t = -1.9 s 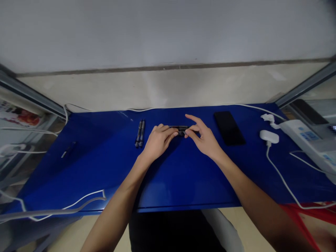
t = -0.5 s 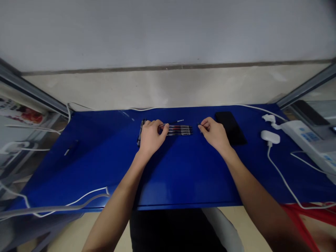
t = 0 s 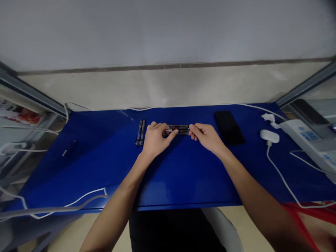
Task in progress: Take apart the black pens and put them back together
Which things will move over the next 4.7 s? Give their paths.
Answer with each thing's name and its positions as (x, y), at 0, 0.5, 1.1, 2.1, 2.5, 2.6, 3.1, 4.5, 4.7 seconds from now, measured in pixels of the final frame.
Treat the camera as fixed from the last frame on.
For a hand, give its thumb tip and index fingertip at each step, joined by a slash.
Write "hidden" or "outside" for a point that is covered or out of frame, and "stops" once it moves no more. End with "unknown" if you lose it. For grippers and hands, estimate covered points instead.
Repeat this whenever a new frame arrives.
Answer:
left hand: (177, 131)/(168, 135) (168, 124)/(164, 133) (169, 124)/(166, 132) (171, 126)/(167, 134) (171, 125)/(166, 133) (170, 125)/(166, 133) (170, 125)/(166, 133) stops

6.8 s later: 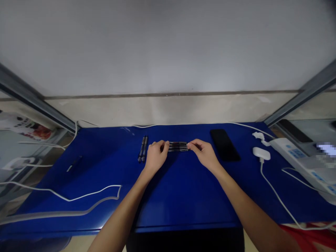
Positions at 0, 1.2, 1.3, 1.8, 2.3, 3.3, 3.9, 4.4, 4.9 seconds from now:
left hand: (168, 142)/(164, 152) (174, 145)/(171, 150) (174, 145)/(171, 150) (173, 145)/(170, 150) (173, 145)/(170, 150) (181, 151)/(182, 150) (179, 149)/(178, 151) (181, 153)/(181, 149) (182, 153)/(181, 149)
right hand: (188, 144)/(187, 147) (198, 147)/(196, 138) (199, 145)/(197, 135) (194, 142)/(190, 139) (194, 142)/(193, 141) (185, 147)/(180, 142) (184, 149)/(184, 152) (184, 148)/(186, 155) (185, 148)/(188, 158)

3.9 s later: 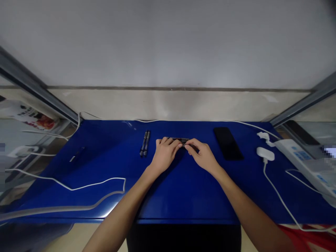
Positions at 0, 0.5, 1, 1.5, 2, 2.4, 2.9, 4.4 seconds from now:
left hand: (181, 145)/(180, 147) (184, 149)/(183, 145) (184, 149)/(184, 145) (182, 146)/(180, 148) (181, 145)/(179, 146) (181, 146)/(180, 146) (185, 150)/(184, 146) (177, 138)/(176, 137)
right hand: (186, 145)/(186, 148) (187, 144)/(189, 151) (188, 144)/(190, 154) (186, 146)/(187, 150) (186, 146)/(186, 151) (185, 147)/(186, 153) (187, 145)/(188, 155) (180, 153)/(178, 149)

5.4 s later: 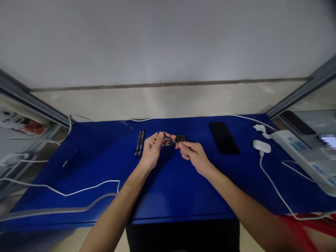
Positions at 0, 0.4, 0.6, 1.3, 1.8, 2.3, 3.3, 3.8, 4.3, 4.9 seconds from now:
black pen: (170, 141) (179, 138) (191, 141) (197, 147) (201, 144) (201, 145) (200, 145) (199, 142) stops
left hand: (164, 132)/(170, 136) (171, 137)/(175, 138) (186, 151)/(188, 153) (195, 161)/(196, 168) (178, 139)/(188, 153) (182, 142)/(188, 153) stops
right hand: (179, 143)/(176, 150) (190, 134)/(187, 135) (200, 127)/(191, 136) (206, 126)/(204, 145) (213, 125)/(210, 142) (214, 127)/(212, 143) (210, 128)/(210, 143) (212, 128)/(208, 139) (213, 127)/(210, 141) (212, 126)/(210, 142)

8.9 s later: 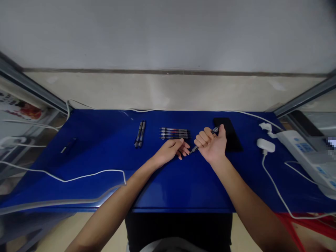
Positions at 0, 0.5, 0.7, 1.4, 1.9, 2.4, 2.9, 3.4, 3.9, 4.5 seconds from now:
black pen: (203, 141) (203, 141) (203, 142) (201, 144) (203, 143) (202, 143) (202, 144) (197, 135) (169, 131) (145, 125)
left hand: (185, 138)/(190, 149) (185, 138)/(190, 149) (185, 138)/(190, 149) (186, 138)/(190, 149) (186, 138)/(190, 148) (186, 138)/(190, 149) (185, 138)/(190, 148) (189, 143)/(189, 148) (168, 124)/(166, 127) (149, 121)/(147, 121)
right hand: (219, 122)/(215, 139) (214, 124)/(214, 140) (217, 123)/(215, 139) (211, 126)/(214, 140) (209, 128)/(213, 141) (210, 128)/(213, 140) (207, 130)/(212, 140) (213, 119)/(204, 129) (175, 145)/(173, 140) (181, 138)/(177, 143)

